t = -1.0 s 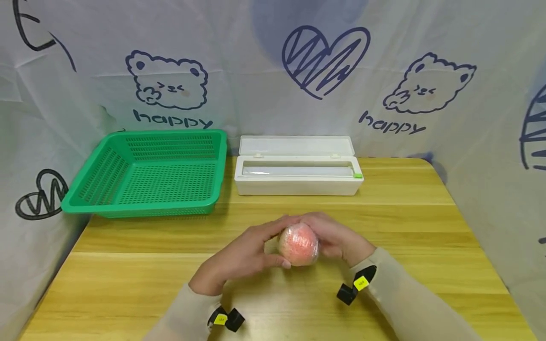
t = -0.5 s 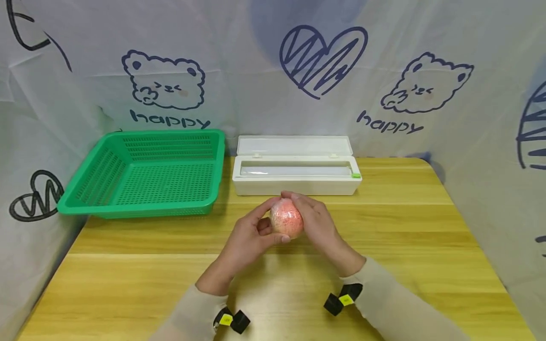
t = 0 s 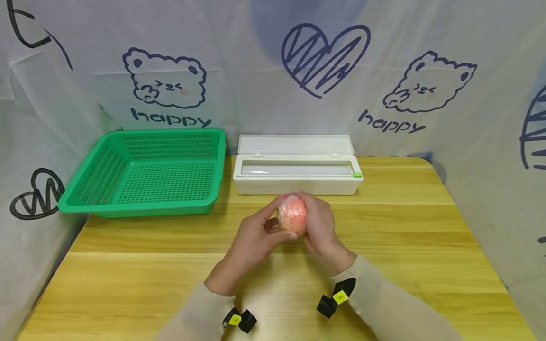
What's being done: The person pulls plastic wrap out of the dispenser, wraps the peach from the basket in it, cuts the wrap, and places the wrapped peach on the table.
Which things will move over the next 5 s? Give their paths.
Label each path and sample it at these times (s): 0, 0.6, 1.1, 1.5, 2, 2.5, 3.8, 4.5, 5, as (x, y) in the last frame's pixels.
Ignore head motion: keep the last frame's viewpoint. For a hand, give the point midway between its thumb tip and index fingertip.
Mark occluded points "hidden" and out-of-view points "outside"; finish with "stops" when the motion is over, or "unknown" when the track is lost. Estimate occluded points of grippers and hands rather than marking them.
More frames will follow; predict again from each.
left hand: (289, 212) (281, 194) (279, 194) (282, 201) (284, 198) (277, 200) stops

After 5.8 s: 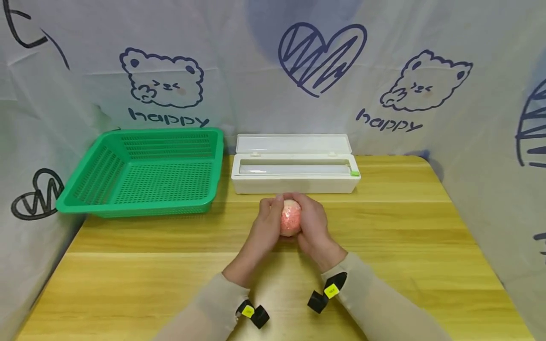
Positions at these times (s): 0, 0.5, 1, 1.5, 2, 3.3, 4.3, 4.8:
left hand: (279, 197) (280, 200) (280, 198) (292, 211) (288, 217) (290, 220) (286, 198) (280, 198)

